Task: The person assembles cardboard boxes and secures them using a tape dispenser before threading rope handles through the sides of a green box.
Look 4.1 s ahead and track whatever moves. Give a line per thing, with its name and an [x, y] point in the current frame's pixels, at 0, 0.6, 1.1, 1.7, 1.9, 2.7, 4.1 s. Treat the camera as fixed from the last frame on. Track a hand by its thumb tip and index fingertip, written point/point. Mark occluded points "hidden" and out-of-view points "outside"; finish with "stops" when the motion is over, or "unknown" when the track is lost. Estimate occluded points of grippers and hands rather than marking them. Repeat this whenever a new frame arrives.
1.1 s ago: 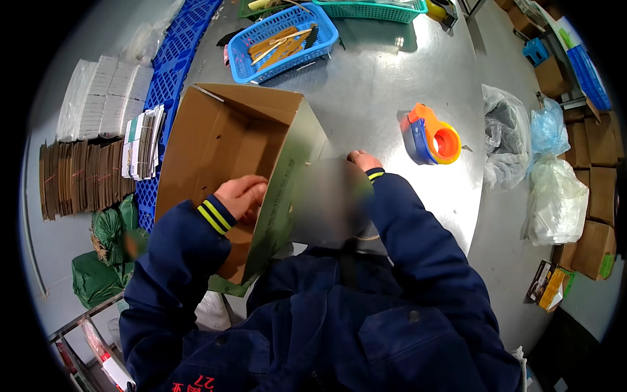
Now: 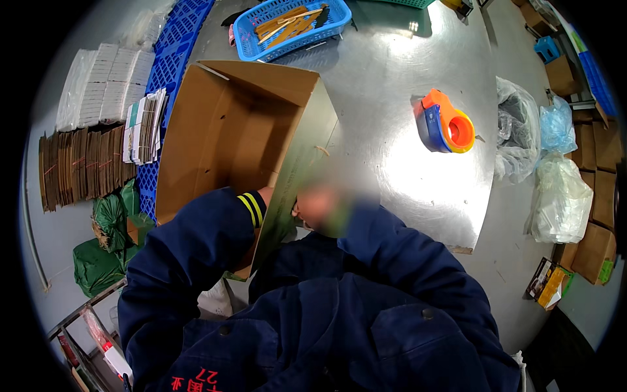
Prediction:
green cardboard box with brown interior: [247, 157] [246, 157] [247, 155] [282, 154] [303, 144] stops
beige rope handle: [324, 157] [332, 183] [341, 194] [344, 214] [344, 214] hidden hidden
left hand: [291, 213]/[288, 206] [289, 205]/[278, 203] [293, 160]/[294, 167] [280, 207]/[296, 178] [408, 230]/[431, 197] [513, 194]/[510, 191] [535, 39]/[529, 36]
right hand: [293, 206]/[291, 211] [297, 211]/[299, 207] [301, 203]/[298, 203] [393, 226]/[390, 218] [454, 254]/[450, 249] [542, 251]/[539, 249] [553, 52]/[549, 51]

